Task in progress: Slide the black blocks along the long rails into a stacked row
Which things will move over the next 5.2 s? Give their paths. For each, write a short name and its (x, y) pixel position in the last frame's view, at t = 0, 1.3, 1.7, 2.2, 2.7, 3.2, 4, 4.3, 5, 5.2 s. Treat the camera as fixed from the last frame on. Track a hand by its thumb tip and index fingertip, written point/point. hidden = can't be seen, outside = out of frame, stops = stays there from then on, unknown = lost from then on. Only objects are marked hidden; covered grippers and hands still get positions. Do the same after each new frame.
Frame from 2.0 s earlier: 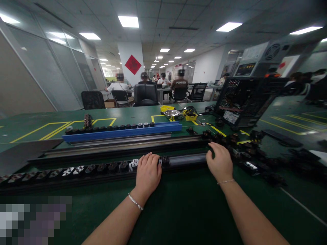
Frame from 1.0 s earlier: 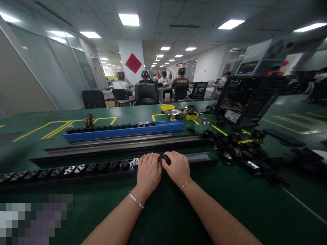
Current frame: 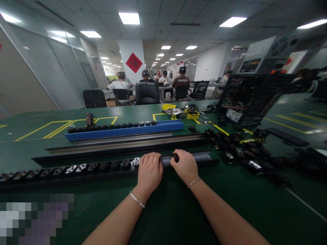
black plastic block: (176, 158) (185, 155) (186, 155) (188, 154) (189, 155) (193, 153) (196, 153) (197, 153) (200, 152) (201, 152)
right hand: (174, 157)/(173, 157) (185, 156)/(183, 156) (186, 156)/(184, 156) (187, 156)/(186, 155) (189, 156)/(188, 155) (192, 156)/(190, 154) (195, 155)/(193, 154) (196, 155)/(194, 154) (198, 155)/(197, 153) (199, 155)/(198, 153)

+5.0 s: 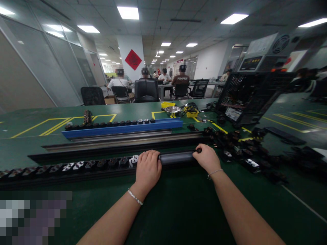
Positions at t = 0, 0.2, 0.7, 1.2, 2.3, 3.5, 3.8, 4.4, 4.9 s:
black plastic block: (199, 150) (200, 150) (202, 150) (204, 150) (209, 149) (213, 148) (214, 148) (221, 146) (232, 145)
right hand: (197, 153)/(196, 151) (198, 153)/(196, 151) (200, 152)/(198, 151) (201, 152)/(200, 150) (205, 152)/(204, 149) (209, 151)/(209, 148) (211, 151)/(210, 148) (217, 149)/(218, 144) (230, 145)/(232, 141)

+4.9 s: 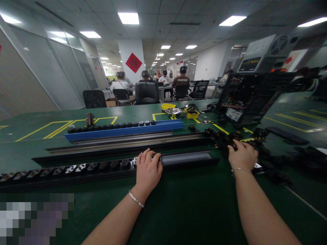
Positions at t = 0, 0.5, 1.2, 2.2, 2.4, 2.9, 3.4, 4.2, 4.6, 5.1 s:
black plastic block: (160, 159) (160, 159) (160, 160) (162, 159) (164, 159) (167, 158) (169, 158) (171, 158) stops
right hand: (231, 146)/(233, 142) (197, 146)/(195, 139) (156, 161)/(156, 156) (161, 160)/(161, 159) (162, 160)/(162, 159) (166, 160)/(164, 158) (168, 159)/(167, 157) (170, 158)/(169, 157) stops

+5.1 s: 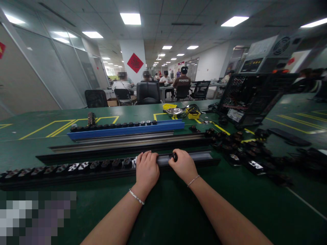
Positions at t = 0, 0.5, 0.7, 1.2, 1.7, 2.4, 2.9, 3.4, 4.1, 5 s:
black plastic block: (175, 157) (175, 156) (177, 156) (178, 156) (183, 155) (184, 154) (187, 154) (189, 154) (190, 154) (192, 154)
left hand: (154, 162)/(158, 156) (154, 162)/(159, 156) (154, 162)/(159, 156) (154, 162)/(158, 156) (154, 162)/(159, 157) (154, 162)/(159, 157) (154, 162)/(159, 156) (154, 162)/(158, 156) (153, 162)/(158, 156) (159, 174)/(163, 160)
right hand: (174, 158)/(172, 156) (174, 158)/(173, 156) (175, 158)/(174, 156) (177, 157)/(175, 155) (182, 157)/(180, 154) (180, 155)/(183, 152) (184, 155)/(185, 152) (186, 155)/(186, 154) (186, 155)/(187, 152) (188, 155)/(190, 151)

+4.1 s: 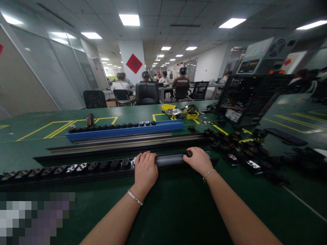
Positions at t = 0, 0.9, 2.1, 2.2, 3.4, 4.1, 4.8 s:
black plastic block: (189, 154) (191, 155) (194, 154) (195, 154) (200, 153) (204, 152) (207, 152)
left hand: (152, 163)/(157, 157) (158, 174)/(162, 161) (162, 183)/(171, 167) stops
right hand: (185, 155)/(186, 153) (187, 155)/(189, 152) (191, 155)/(191, 151) (192, 154)/(192, 151) (196, 154)/(197, 151) (200, 153)/(201, 150) (203, 153)/(204, 149)

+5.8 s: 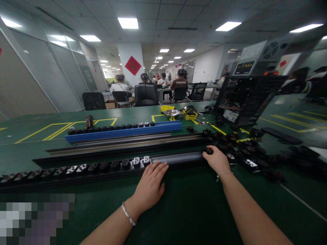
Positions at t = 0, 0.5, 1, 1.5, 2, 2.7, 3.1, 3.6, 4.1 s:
black plastic block: (209, 150) (212, 151) (215, 150) (223, 149) (221, 149) (218, 148) hidden hidden hidden
left hand: (160, 183)/(169, 167) (160, 183)/(169, 167) (160, 183)/(169, 167) (160, 183)/(169, 167) (159, 178)/(167, 165) (149, 165)/(147, 156) (149, 166)/(147, 156) (149, 166)/(148, 156) (150, 168)/(151, 157)
right hand: (205, 152)/(206, 148) (207, 152)/(209, 147) (210, 151)/(213, 147) (219, 151)/(221, 146) (219, 150)/(220, 146) (219, 151)/(215, 148) (207, 149)/(202, 146) (194, 153)/(190, 150) (194, 153)/(190, 150)

